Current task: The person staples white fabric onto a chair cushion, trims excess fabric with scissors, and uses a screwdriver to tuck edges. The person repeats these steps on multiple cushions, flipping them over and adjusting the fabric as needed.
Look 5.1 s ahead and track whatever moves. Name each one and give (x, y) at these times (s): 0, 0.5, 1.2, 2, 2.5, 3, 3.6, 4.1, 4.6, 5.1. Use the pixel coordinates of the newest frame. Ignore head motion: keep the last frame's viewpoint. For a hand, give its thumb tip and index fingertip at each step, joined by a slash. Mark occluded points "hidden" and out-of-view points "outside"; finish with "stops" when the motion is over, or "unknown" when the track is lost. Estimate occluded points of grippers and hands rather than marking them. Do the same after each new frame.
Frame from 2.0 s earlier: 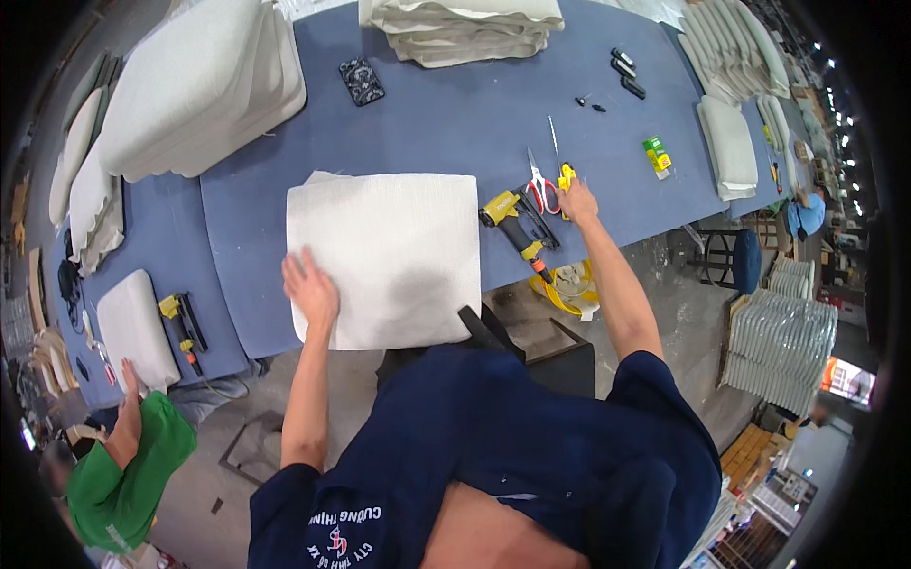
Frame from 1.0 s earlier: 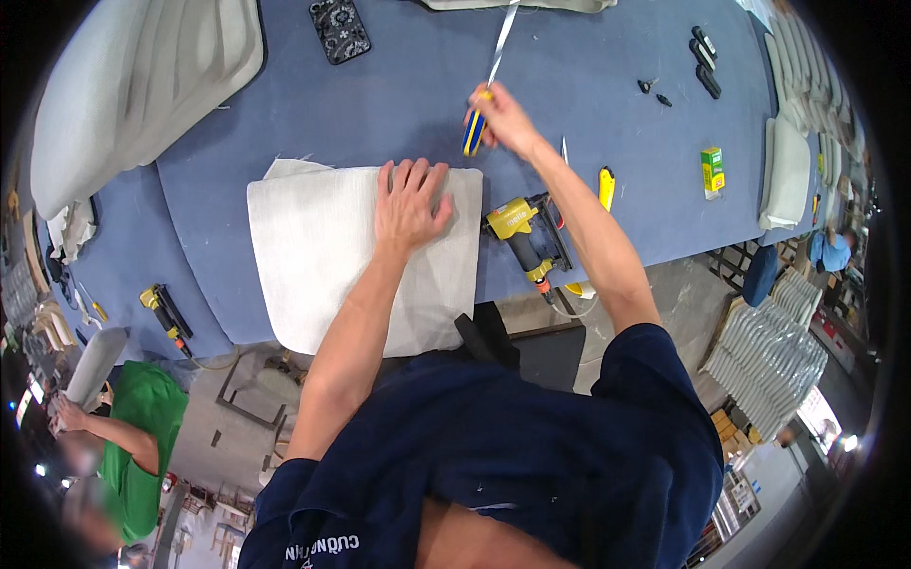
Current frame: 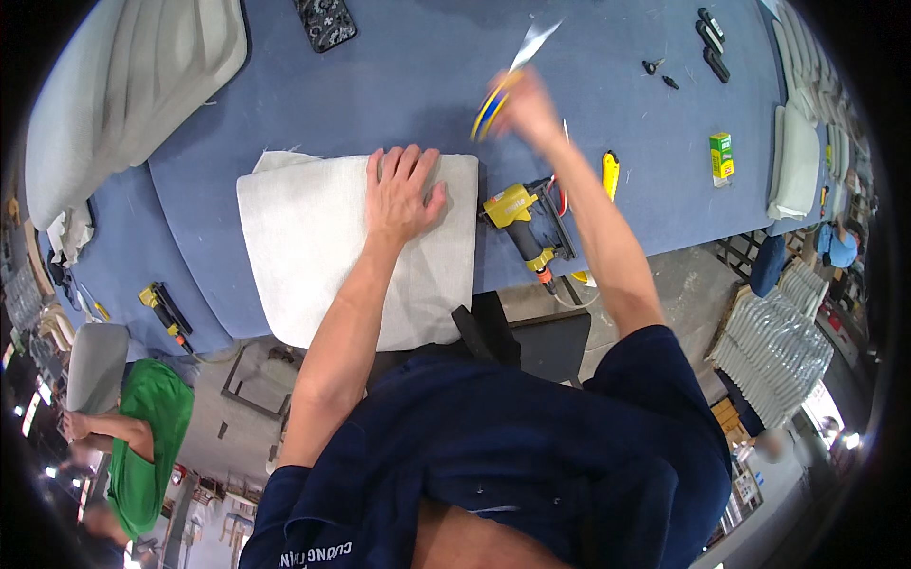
yellow and blue screwdriver: (505, 85) (564, 94) (499, 115) (429, 74) (293, 102) (294, 92) (327, 97) (342, 90) (363, 70) (383, 65)
left hand: (437, 184)/(434, 153) (436, 184)/(430, 151) (449, 168)/(448, 155) (270, 191)/(238, 182) stops
right hand: (483, 87)/(489, 91) (532, 94)/(531, 97) (488, 118)/(491, 117) (411, 79)/(415, 74) (280, 109)/(291, 112) (279, 93)/(288, 98) (313, 100)/(324, 102) (330, 91)/(337, 98) (342, 70)/(348, 76) (368, 59)/(373, 65)

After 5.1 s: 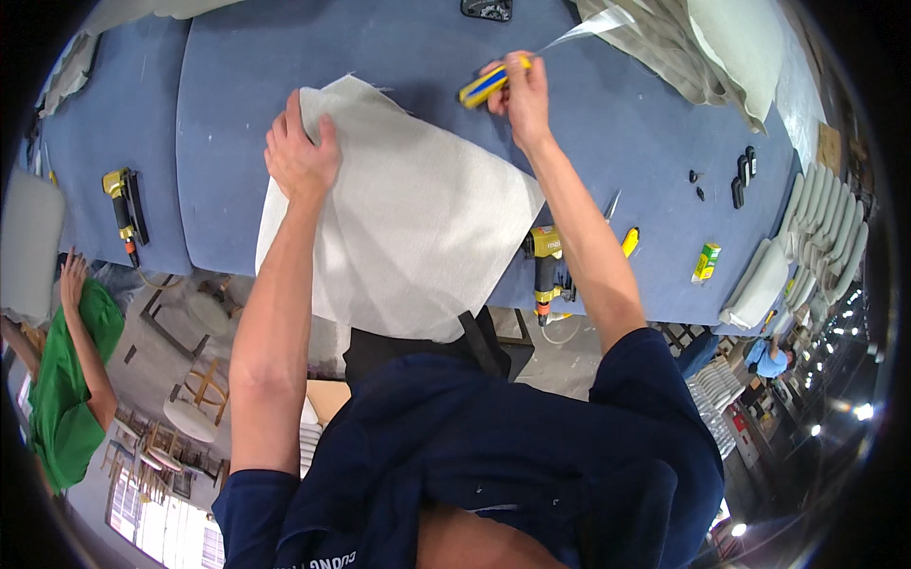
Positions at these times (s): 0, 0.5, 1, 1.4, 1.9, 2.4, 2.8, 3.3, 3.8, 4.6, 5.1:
white fabric-covered seat cushion: (400, 213) (398, 214) (400, 214) (400, 212) (401, 213) (400, 214) (399, 215) (401, 217) (398, 217) (393, 213) (414, 182)
yellow and blue screwdriver: (518, 65) (523, 82) (517, 100) (562, 98) (576, 104) (592, 109) (566, 122) (587, 130) (613, 138) (606, 218) (646, 273)
left hand: (327, 118)/(296, 94) (326, 118)/(296, 93) (325, 117)/(294, 94) (325, 116)/(295, 93) (325, 115)/(295, 92) (325, 116)/(296, 92) (324, 116)/(295, 91) (325, 115)/(295, 92) (324, 114)/(295, 91) (334, 122)/(298, 91) (357, 71)/(347, 60)
right hand: (512, 53)/(505, 58) (497, 78)/(493, 83) (513, 96)/(507, 105) (556, 85)/(547, 87) (573, 88)/(562, 91) (566, 96)/(558, 99) (552, 110)/(548, 115) (580, 116)/(575, 121) (601, 123)/(594, 126) (590, 208)/(596, 192) (562, 213)/(556, 204)

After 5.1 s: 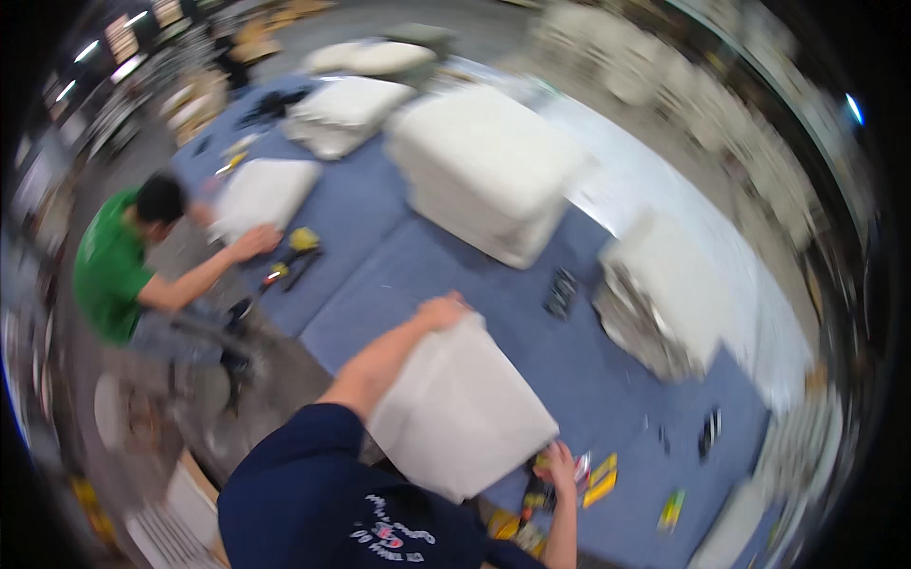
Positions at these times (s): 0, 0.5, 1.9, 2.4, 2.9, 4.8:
white fabric-covered seat cushion: (458, 405) (567, 328) (679, 269) stops
white fabric-covered seat cushion: (491, 147) (491, 147) (487, 152) (461, 313) (497, 350) (435, 373)
yellow and blue screwdriver: (592, 475) (592, 475) (592, 475) (592, 475) (592, 475) (614, 465)
left hand: (467, 314)/(461, 306) (488, 176)/(493, 173) (483, 209)/(492, 161) (364, 184)/(367, 150) (545, 260)/(536, 236) (362, 431)/(372, 407)
right hand: (555, 444)/(551, 443) (697, 422)/(678, 417) (598, 437)/(597, 424) (461, 419)/(518, 396) (510, 472)/(523, 463) (600, 467)/(619, 468)

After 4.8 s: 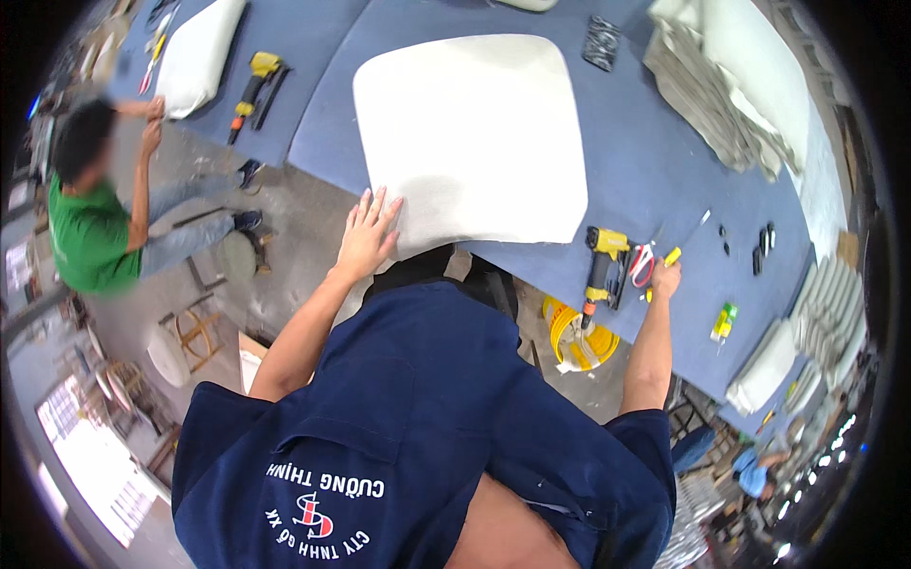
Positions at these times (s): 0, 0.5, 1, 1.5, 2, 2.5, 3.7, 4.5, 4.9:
yellow and blue screwdriver: (673, 256) (493, 240) (488, 236) (499, 230) (490, 250) (481, 251) (545, 246) (534, 248) (518, 250)
left hand: (395, 234)/(400, 201) (415, 175)/(392, 137) (421, 170)/(393, 130) (419, 172)/(392, 131) (425, 171)/(393, 129) (426, 166)/(386, 129) (458, 190)/(475, 161) (458, 183)/(471, 160) (479, 156)/(471, 131)
right hand: (658, 255)/(676, 260) (508, 248)/(518, 220) (521, 242)/(515, 216) (523, 237)/(520, 211) (502, 246)/(503, 254) (482, 243)/(480, 256) (552, 259)/(547, 235) (532, 256)/(540, 245) (524, 237)/(514, 262)

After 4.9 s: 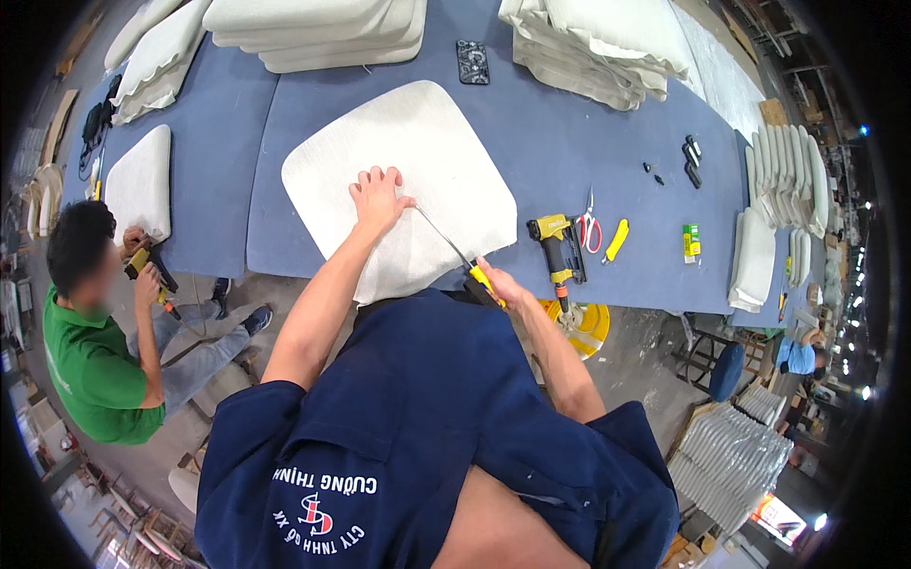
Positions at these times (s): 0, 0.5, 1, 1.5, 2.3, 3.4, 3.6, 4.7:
white fabric-covered seat cushion: (400, 189) (402, 190) (401, 187) (400, 184) (408, 191) (483, 241) (482, 266) (424, 218)
yellow and blue screwdriver: (477, 273) (504, 270) (522, 240) (508, 260) (496, 264) (603, 250) stops
left hand: (412, 204)/(397, 185) (338, 260)/(335, 261) (393, 235)/(398, 211) (435, 221)/(446, 187) (318, 158)/(304, 143) (389, 315)/(361, 266) (389, 334)/(369, 283) (348, 297)/(350, 297)
right hand: (477, 260)/(479, 286) (500, 274)/(501, 260) (522, 248)/(519, 232) (509, 251)/(498, 260) (513, 247)/(491, 266) (632, 193)/(607, 168) (624, 212)/(593, 188) (510, 274)/(513, 275)

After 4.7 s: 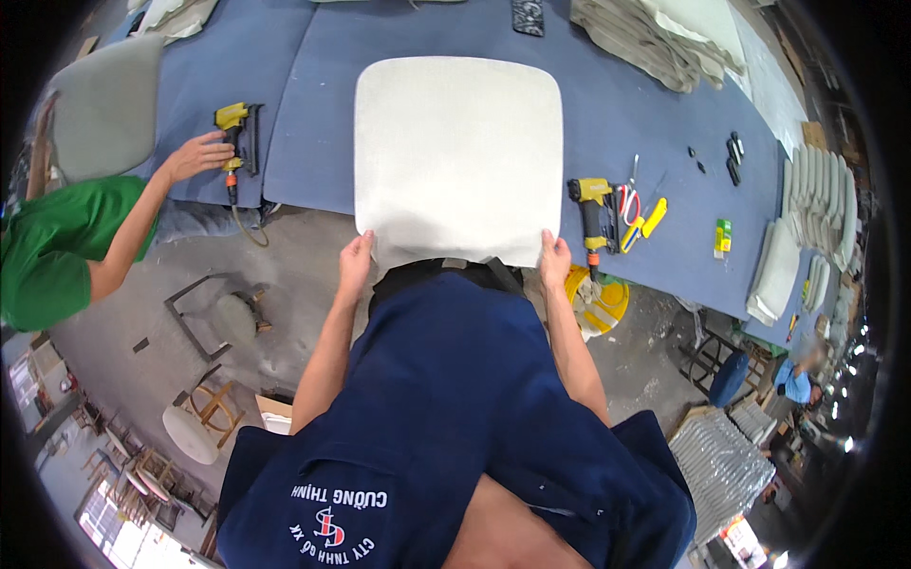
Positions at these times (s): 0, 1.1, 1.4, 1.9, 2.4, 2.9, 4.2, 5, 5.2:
white fabric-covered seat cushion: (458, 161) (458, 69) (464, 75) (469, 74) (472, 63) (478, 59) (471, 45) (428, 195) (483, 203)
yellow and black pneumatic staple gun: (595, 213) (595, 213) (595, 213) (595, 213) (595, 213) (600, 215) (553, 106) (683, 254) (683, 254)
left hand: (369, 235)/(371, 236) (458, 38)/outside (454, 64)/(473, 21) (438, 63)/(484, 21) (476, 28)/(478, 24) (459, 3)/outside (427, 6)/outside (364, 249)/(364, 250) (471, 280)/(456, 278)
right hand: (542, 231)/(544, 234) (633, 45)/(606, 50) (545, 60)/(508, 78) (486, 51)/(467, 95) (463, 49)/(447, 69) (575, 197)/(607, 183) (493, 110)/(519, 89) (628, 210)/(638, 203) (607, 204)/(624, 199)

